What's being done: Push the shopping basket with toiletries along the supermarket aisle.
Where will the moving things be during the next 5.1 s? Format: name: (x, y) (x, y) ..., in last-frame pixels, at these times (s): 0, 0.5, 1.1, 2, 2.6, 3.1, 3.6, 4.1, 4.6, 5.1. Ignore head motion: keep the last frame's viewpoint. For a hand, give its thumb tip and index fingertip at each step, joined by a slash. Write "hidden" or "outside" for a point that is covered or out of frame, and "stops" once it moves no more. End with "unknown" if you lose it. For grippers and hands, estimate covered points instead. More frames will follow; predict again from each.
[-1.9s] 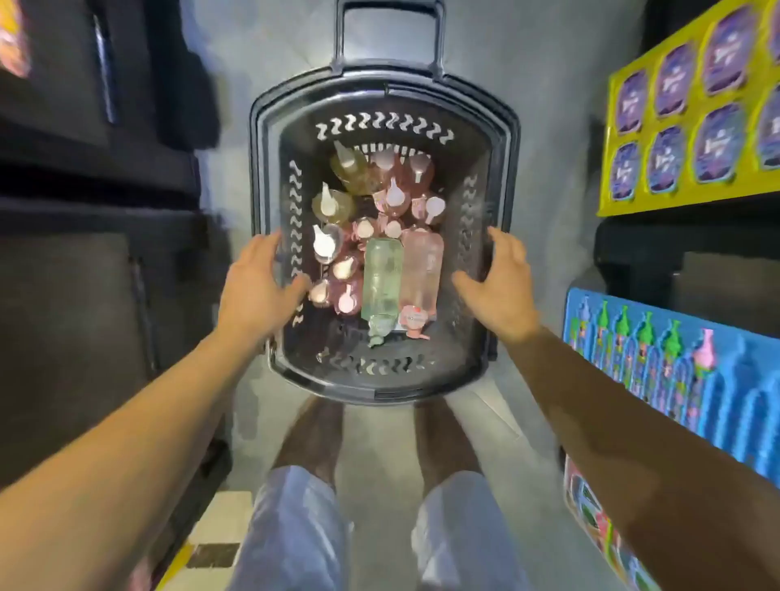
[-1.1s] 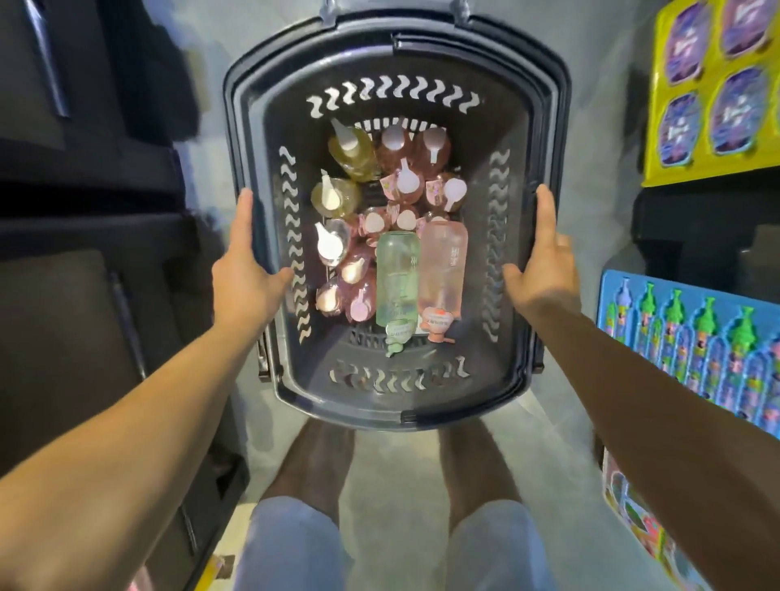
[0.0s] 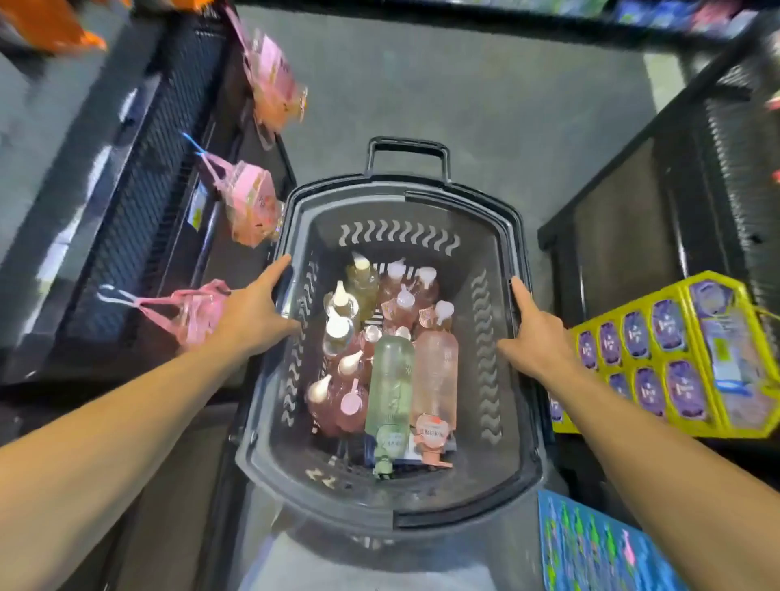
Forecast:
black shopping basket: (396, 356) (432, 184) (399, 51) outside outside outside outside outside outside outside
left hand: (300, 327)/(288, 253) (346, 146)/(331, 80) (329, 13)/outside outside outside outside outside outside outside outside
right hand: (503, 341)/(518, 275) (532, 157)/(543, 94) (473, 18)/outside outside outside outside outside outside outside outside

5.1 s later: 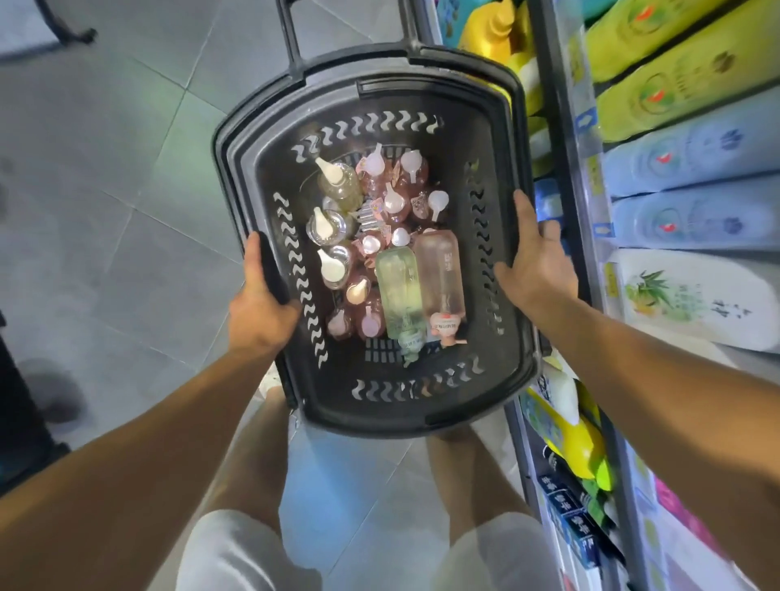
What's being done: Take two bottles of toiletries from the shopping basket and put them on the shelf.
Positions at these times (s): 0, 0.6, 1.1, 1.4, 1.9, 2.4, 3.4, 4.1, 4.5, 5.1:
black shopping basket: (384, 244) (415, 272) stops
green pump bottle: (401, 299) (401, 299) (401, 299) (401, 299) (405, 316) (408, 314) (411, 340) (436, 557) hidden hidden
large peach-pink pump bottle: (441, 283) (441, 283) (441, 283) (441, 283) (441, 283) (441, 283) (440, 304) (480, 361) hidden hidden
left hand: (296, 297)/(252, 233) (295, 328)/(312, 275) (349, 294)/(386, 267) (367, 272)/(401, 268) (378, 274)/(422, 285) (375, 287)/(423, 288) (419, 299)/(451, 288) (447, 399)/(489, 340) unknown
right hand: (504, 264)/(522, 193) (407, 404)/(440, 352) (390, 379)/(443, 350) (376, 351)/(422, 347) (387, 345)/(416, 358) (397, 348)/(410, 354) (422, 341)/(426, 348) (429, 561)/(473, 564) unknown

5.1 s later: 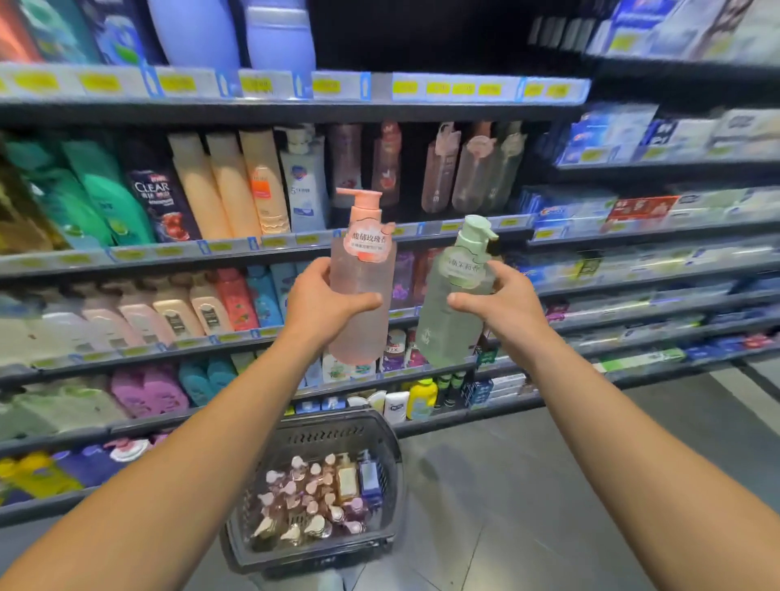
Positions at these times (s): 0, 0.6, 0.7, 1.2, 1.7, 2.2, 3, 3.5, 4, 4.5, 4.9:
green pump bottle: (455, 299) (488, 205) (498, 193) (532, 165) (521, 180) (517, 178) stops
large peach-pink pump bottle: (361, 286) (410, 203) (420, 197) (468, 178) (482, 178) (481, 181) (471, 192) (474, 193) (476, 189) (504, 172) (500, 177)
left hand: (383, 297)/(352, 269) (428, 215)/(402, 189) (436, 207)/(411, 180) (486, 188)/(458, 163) (502, 186)/(473, 164) (501, 188)/(471, 165) (488, 201)/(460, 177) (491, 202)/(463, 179) (493, 197)/(467, 174) (515, 190)/(498, 158) (511, 192)/(495, 168)
right hand: (447, 301)/(456, 273) (478, 209)/(494, 173) (489, 201)/(503, 164) (530, 178)/(537, 135) (522, 185)/(524, 157) (519, 175)/(531, 157) (505, 204)/(534, 185) (508, 202)/(536, 185) (506, 200)/(527, 190) (510, 213)/(528, 193) (508, 241)/(512, 217)

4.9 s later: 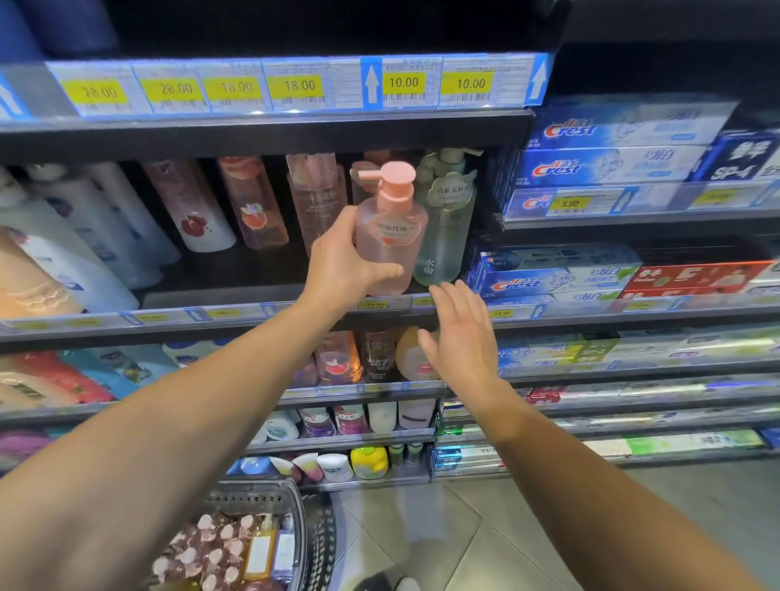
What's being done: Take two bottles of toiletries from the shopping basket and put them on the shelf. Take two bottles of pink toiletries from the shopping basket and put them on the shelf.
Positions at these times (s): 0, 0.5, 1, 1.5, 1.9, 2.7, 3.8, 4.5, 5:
pink bottle with lilac pump and portrait tag: hidden hidden hidden hidden outside outside (223, 582) (173, 580) (176, 581)
left hand: (404, 268)/(376, 222) (400, 256)/(357, 237) (374, 281)/(346, 247) (145, 517)/(142, 453) outside outside outside/(226, 560) outside/(180, 567) outside/(183, 574)
right hand: (424, 331)/(437, 289) (426, 330)/(436, 286) (410, 334)/(424, 285) (219, 516)/(243, 449) outside/(132, 584) outside/(223, 589) (234, 584)/(232, 570) outside outside

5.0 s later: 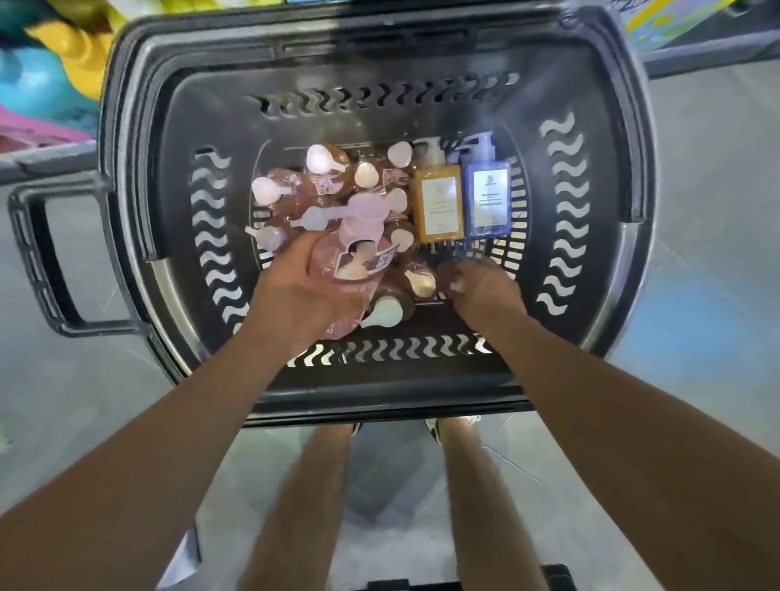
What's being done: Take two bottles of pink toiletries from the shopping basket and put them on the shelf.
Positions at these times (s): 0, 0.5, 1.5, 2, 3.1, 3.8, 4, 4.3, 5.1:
left hand: (373, 311)/(352, 248) (374, 285)/(356, 231) unknown
right hand: (459, 296)/(456, 271) (452, 283)/(453, 248) unknown

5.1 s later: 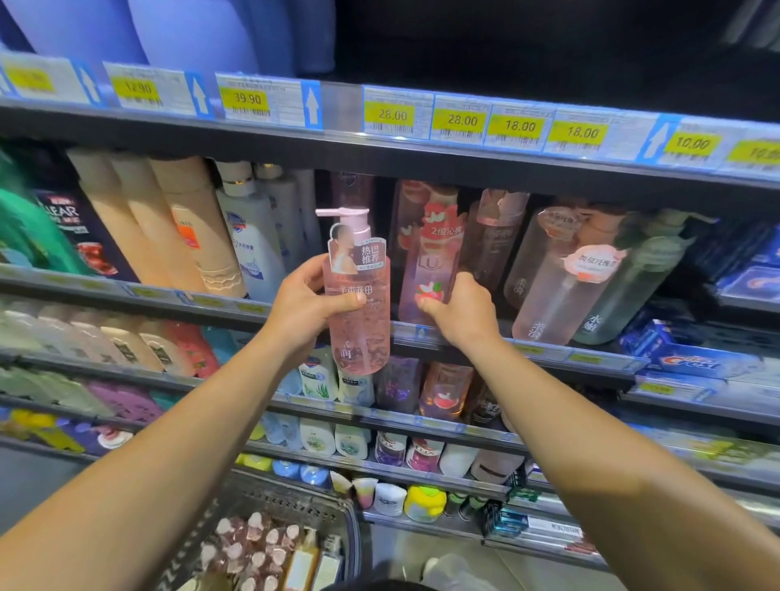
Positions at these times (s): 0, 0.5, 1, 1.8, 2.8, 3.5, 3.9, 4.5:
pink bottle with lilac pump and portrait tag: (358, 300) (363, 291) (484, 271) (509, 274) (498, 265) stops
pink LUX bottle with red fruit label: (431, 262) (425, 258) (447, 233) (447, 233) (434, 257) (423, 261) (422, 263) (430, 269)
left hand: (362, 303)/(357, 268) (371, 303)/(362, 260) (478, 305)/(483, 232) (517, 278)/(482, 261) (432, 258)/(408, 274) (429, 267)/(413, 258) (428, 266)/(413, 256) (437, 270)/(417, 255)
right hand: (419, 295)/(448, 293) (418, 293)/(449, 293) (514, 364)/(532, 338) (536, 352)/(556, 322) (476, 273)/(534, 228) (488, 264)/(519, 249) (479, 266)/(517, 246) (467, 345)/(516, 290)

